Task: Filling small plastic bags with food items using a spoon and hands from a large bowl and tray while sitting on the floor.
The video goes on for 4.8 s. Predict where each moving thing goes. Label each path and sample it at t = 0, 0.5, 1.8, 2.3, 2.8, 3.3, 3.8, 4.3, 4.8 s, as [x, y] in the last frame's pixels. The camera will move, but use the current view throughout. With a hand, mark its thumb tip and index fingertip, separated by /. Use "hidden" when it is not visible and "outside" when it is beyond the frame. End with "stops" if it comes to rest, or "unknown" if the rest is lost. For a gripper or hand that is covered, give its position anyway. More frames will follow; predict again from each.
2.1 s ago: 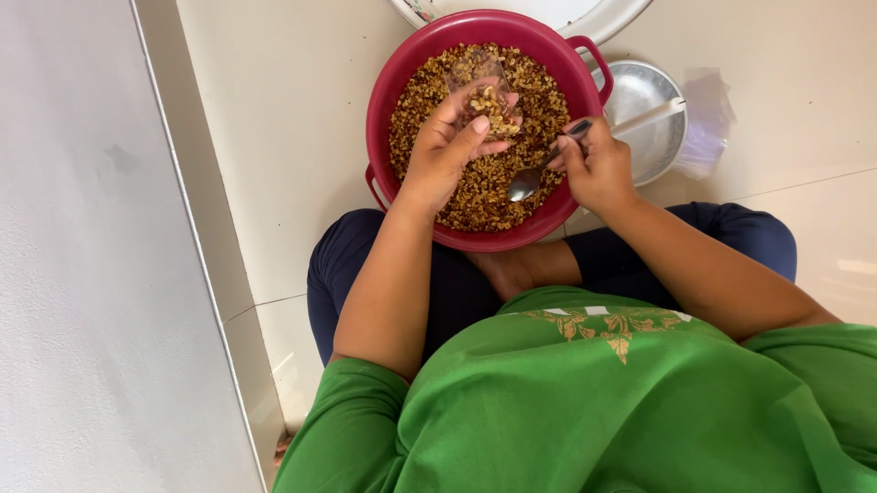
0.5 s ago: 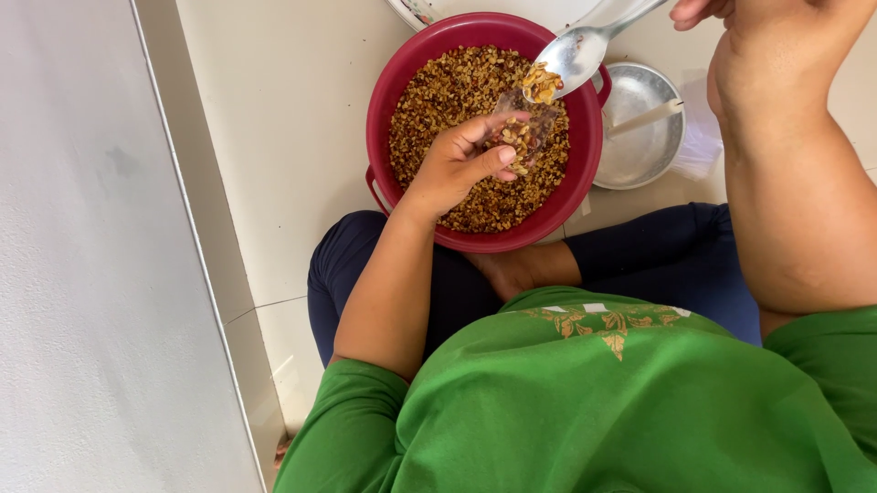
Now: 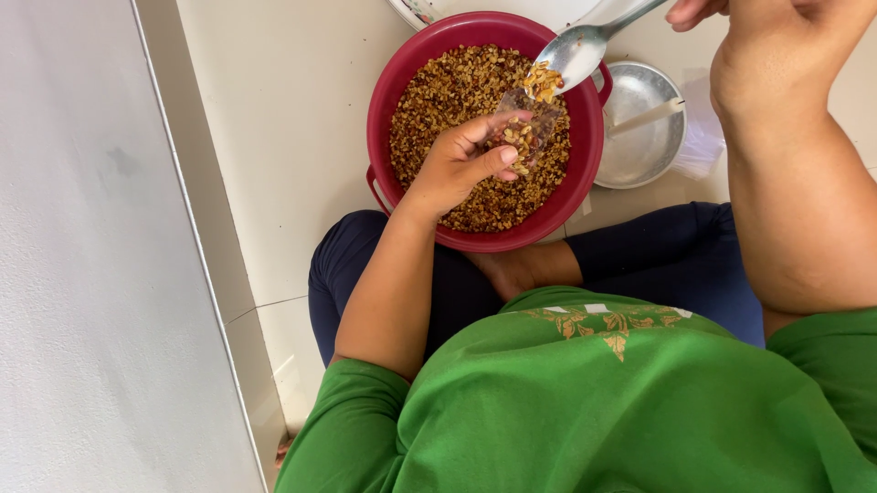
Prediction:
metal spoon: hidden [607, 41] [501, 120] stops
small clear plastic bag: [523, 130] [520, 130] [550, 138] [596, 88] outside outside outside outside outside
left hand: [515, 153]/[526, 115] [517, 159]/[522, 115] [537, 169]/[548, 127] [554, 170]/[557, 112] [500, 125]/[503, 90] [492, 110]/[496, 90] [490, 119]/[494, 96] [481, 118]/[485, 103] [499, 124]/[504, 109]

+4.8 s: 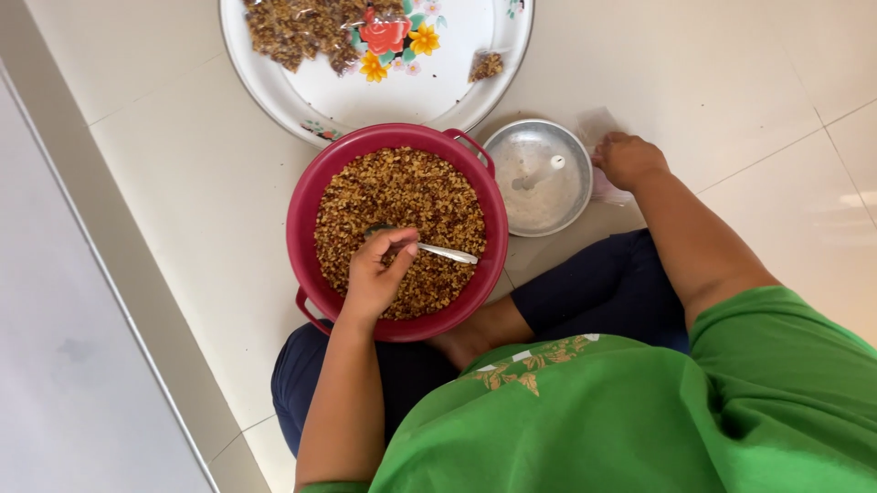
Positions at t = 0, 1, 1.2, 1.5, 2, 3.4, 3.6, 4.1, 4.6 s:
small clear plastic bag: hidden [619, 168] [689, 116] [497, 202] [430, 249] [432, 289] [443, 297] [431, 278] [430, 282]
left hand: [414, 246]/[416, 231] [420, 268]/[427, 255] [419, 260]/[424, 245] [419, 241]/[413, 219] [426, 259]/[422, 240] [429, 257]/[432, 256] [430, 257]/[432, 256] [450, 295]/[447, 244] [452, 293]/[447, 249]
right hand: [598, 160]/[603, 149] [646, 163]/[639, 157] [701, 122]/[696, 120] [539, 180]/[534, 176] [442, 251]/[433, 236] [454, 272]/[455, 261] [449, 279]/[446, 267] [442, 280]/[439, 279] [442, 278]/[433, 279]

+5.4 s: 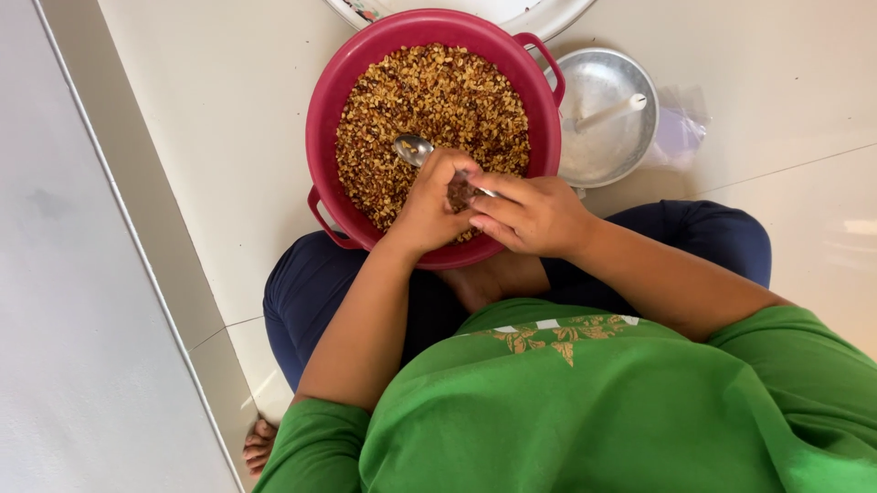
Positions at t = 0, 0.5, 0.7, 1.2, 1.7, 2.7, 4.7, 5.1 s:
small clear plastic bag: [462, 194] [464, 176] [460, 177] [459, 179] [465, 164] [494, 170] [504, 207] [500, 208]
left hand: [486, 205]/[478, 169] [493, 185]/[475, 152] [492, 185]/[473, 151] [489, 184]/[476, 149] [492, 181]/[469, 123] [484, 185]/[483, 174] [487, 193]/[485, 193] [480, 201]/[481, 197]
right hand: [481, 214]/[471, 196] [511, 171]/[507, 159] [508, 160]/[507, 154] [475, 180]/[470, 192] [488, 165]/[500, 147] [506, 180]/[507, 156] outside [844, 376]/[855, 379]

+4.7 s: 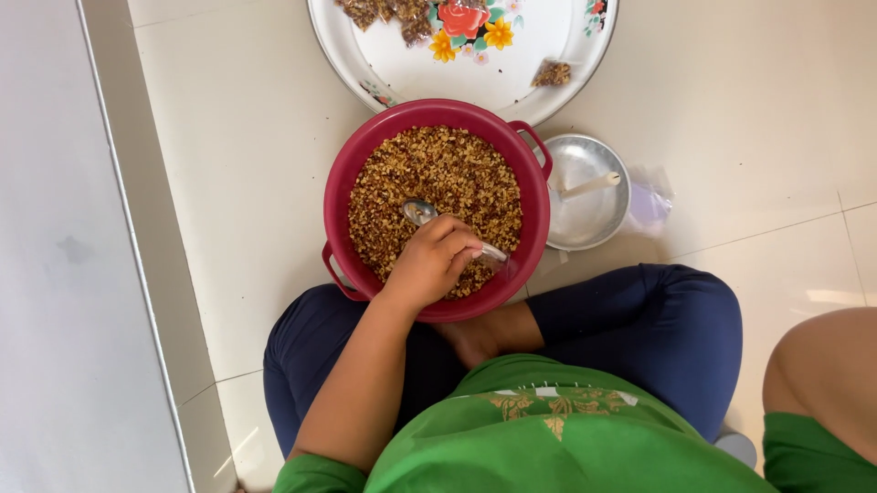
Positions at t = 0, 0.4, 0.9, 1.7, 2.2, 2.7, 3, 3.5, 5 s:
small clear plastic bag: [496, 262] [493, 262] [473, 253] [480, 242] [471, 250] [461, 266] [463, 258] [465, 244] [464, 241]
left hand: [480, 248]/[478, 248] [473, 255]/[474, 251] [472, 250]/[474, 248] [463, 252]/[473, 237] [465, 249]/[476, 239] [478, 284]/[495, 247] [484, 268]/[487, 244] [485, 257]/[481, 232] [483, 253]/[478, 232]
right hand: [867, 457]/outside [824, 435]/[835, 439] [478, 251]/[475, 241] [482, 250]/[477, 248] [485, 252]/[486, 250] [480, 277]/[468, 276] [486, 269]/[475, 264] [512, 230]/[496, 224] [496, 241]/[495, 232]

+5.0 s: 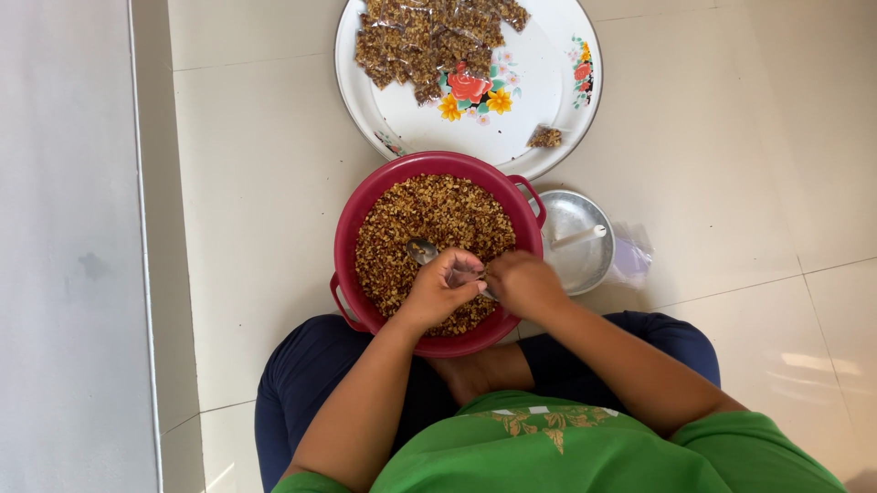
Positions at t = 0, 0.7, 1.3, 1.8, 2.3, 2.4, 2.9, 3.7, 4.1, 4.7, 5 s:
metal spoon: [452, 270] [533, 231] [518, 263] [532, 209] [496, 251] [495, 255] [544, 223] [533, 218] stops
small clear plastic bag: [465, 275] [461, 270] [467, 270] [462, 269] [456, 267] [456, 267] [451, 263] [466, 272] [469, 276] stops
left hand: [483, 287]/[478, 268] [477, 280]/[474, 262] [483, 284]/[480, 259] [483, 283]/[478, 260] [478, 282]/[472, 259] [477, 281]/[472, 259] [473, 276]/[467, 255] [482, 296]/[479, 272] [486, 303]/[481, 276] stops
right hand: [493, 278]/[492, 269] [552, 232]/[549, 236] [538, 271]/[547, 270] [566, 202]/[568, 197] [516, 231]/[515, 231] [511, 236]/[510, 235] [578, 194]/[580, 188] [565, 180]/[566, 172] [564, 180]/[566, 172] [557, 183]/[558, 175] [555, 184]/[556, 175]

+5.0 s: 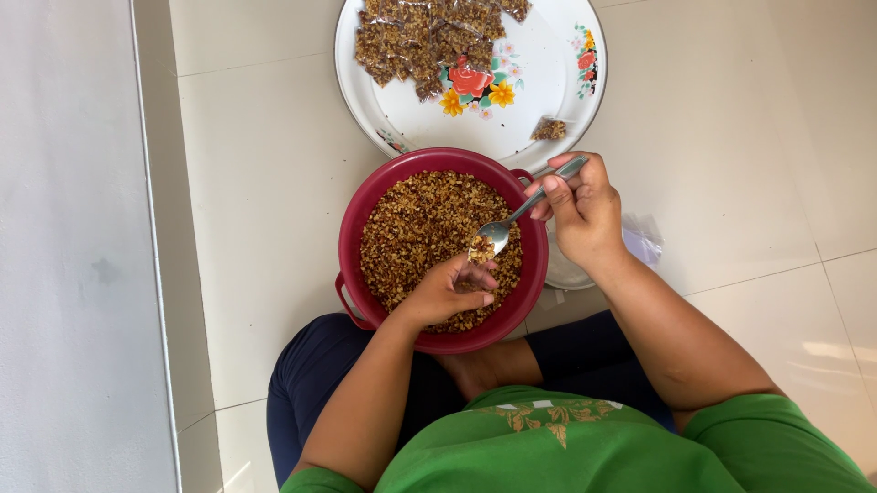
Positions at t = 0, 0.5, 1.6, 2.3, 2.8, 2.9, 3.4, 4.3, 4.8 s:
metal spoon: [526, 207] [523, 205] [490, 192] [475, 242] [525, 229] [543, 220] [554, 179] [537, 177] [538, 174]
small clear plastic bag: [474, 273] [476, 274] [494, 269] [449, 232] [446, 234] [452, 238] [472, 256] stops
left hand: [490, 301]/[491, 270] [483, 300]/[491, 264] [495, 302]/[500, 266] [457, 262]/[457, 225] [456, 260]/[455, 229] [460, 265]/[459, 233] [477, 285]/[477, 250] [479, 289]/[486, 255] [481, 289]/[487, 257]
right hand: [551, 174]/[553, 165] [549, 175]/[549, 165] [533, 184]/[532, 185] [483, 232]/[479, 234] [553, 198]/[555, 191] [579, 185]/[582, 176] [596, 138]/[599, 123] [565, 130]/[566, 114] [562, 125]/[560, 111]

